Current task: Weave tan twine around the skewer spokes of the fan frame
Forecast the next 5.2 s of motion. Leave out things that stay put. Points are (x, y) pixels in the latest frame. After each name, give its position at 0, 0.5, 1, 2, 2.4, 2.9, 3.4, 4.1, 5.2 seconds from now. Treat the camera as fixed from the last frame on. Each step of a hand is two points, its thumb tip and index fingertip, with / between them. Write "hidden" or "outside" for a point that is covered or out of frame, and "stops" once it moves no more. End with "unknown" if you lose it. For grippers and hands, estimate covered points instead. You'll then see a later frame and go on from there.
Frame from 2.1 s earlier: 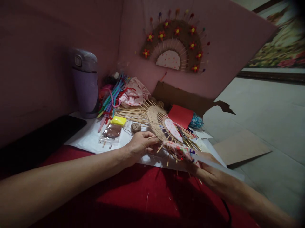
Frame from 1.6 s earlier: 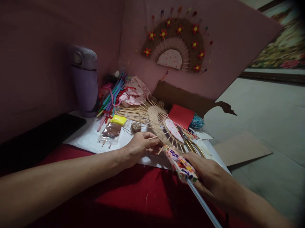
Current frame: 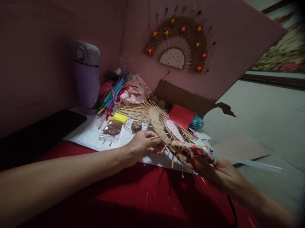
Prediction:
floral hot glue gun: (196, 153) (191, 151) (193, 149) (193, 149) (194, 149) (241, 136) (220, 161) (222, 167) (222, 167)
left hand: (165, 138)/(159, 142) (165, 139)/(160, 142) (166, 139)/(160, 142) (165, 139)/(159, 142) (165, 139)/(159, 142) (164, 138)/(158, 141) (162, 137)/(161, 134) (163, 138)/(159, 138) (164, 139)/(154, 141)
right hand: (193, 162)/(194, 172) (190, 163)/(201, 174) (191, 159)/(202, 174) (192, 160)/(202, 173) (192, 159)/(203, 173) (224, 146)/(219, 155) (223, 169)/(218, 158) (171, 149)/(172, 148) (164, 151)/(162, 152)

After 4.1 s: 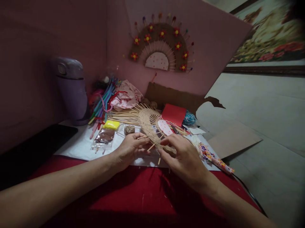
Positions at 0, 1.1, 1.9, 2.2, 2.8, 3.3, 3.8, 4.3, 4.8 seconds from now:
twine-woven skewer fan frame: (157, 130) (154, 130) (154, 131) (154, 131) (155, 136) (155, 136) (156, 138) (158, 141) (157, 141)
left hand: (153, 139)/(150, 140) (154, 140)/(146, 144) (150, 144)/(144, 144) (153, 146)/(145, 143) (150, 146)/(145, 144) (150, 146)/(146, 146) (154, 140)/(155, 143) (154, 143)/(155, 150) (156, 143)/(159, 151)
right hand: (162, 149)/(163, 148) (156, 152)/(155, 153) (154, 154)/(152, 156) (154, 153)/(152, 156) (160, 144)/(155, 144) (162, 143)/(158, 145) (162, 143)/(158, 145) (164, 145)/(160, 147) (163, 145)/(159, 148)

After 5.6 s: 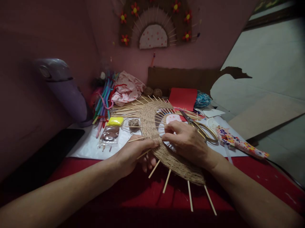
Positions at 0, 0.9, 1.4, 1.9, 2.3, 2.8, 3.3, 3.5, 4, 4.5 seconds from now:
left hand: (160, 142)/(160, 152) (160, 141)/(159, 152) (159, 142)/(160, 151) (159, 144)/(159, 150) (158, 146)/(158, 150) (160, 143)/(159, 148) (158, 138)/(160, 148) (157, 141)/(159, 149) (155, 147)/(156, 153) (158, 142)/(159, 151)

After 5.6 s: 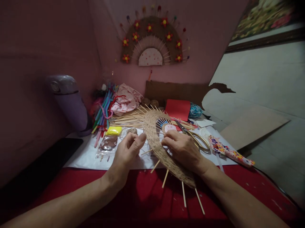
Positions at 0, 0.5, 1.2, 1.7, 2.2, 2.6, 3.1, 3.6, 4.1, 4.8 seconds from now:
twine-woven skewer fan frame: (162, 140) (161, 141) (158, 146) (157, 147) (159, 151) (158, 152) (156, 146) (153, 133) stops
left hand: (144, 136)/(141, 145) (126, 124)/(123, 135) (136, 124)/(137, 129) (134, 128)/(136, 131) (136, 126)/(138, 131) (135, 124)/(139, 127) (130, 124)/(135, 124) (131, 128)/(134, 127) (142, 136)/(143, 134) (149, 148)/(150, 143)
right hand: (166, 142)/(164, 144) (166, 143)/(163, 146) (166, 150)/(160, 154) (163, 153)/(157, 156) (169, 134)/(165, 135) (168, 135)/(165, 136) (173, 131)/(171, 132) (178, 128)/(176, 129) (165, 147)/(161, 149) (163, 150)/(160, 149)

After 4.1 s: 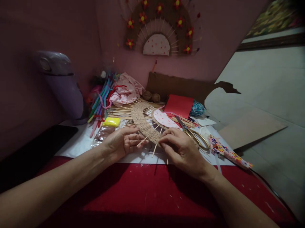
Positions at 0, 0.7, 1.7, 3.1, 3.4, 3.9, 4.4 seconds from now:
left hand: (141, 130)/(142, 128) (147, 142)/(149, 138) (154, 143)/(156, 138) (154, 148)/(154, 148) (153, 146)/(153, 150) stops
right hand: (164, 143)/(159, 145) (163, 146)/(159, 145) (157, 148)/(157, 151) stops

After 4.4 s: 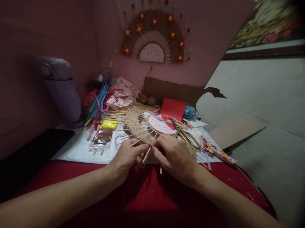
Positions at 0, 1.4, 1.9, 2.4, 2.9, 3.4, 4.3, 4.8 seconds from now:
floral hot glue gun: (216, 151) (211, 143) (222, 145) (236, 146) (251, 131) (185, 144) (171, 144) (172, 143)
right hand: (154, 148)/(155, 151) (219, 152)/(214, 145) unknown

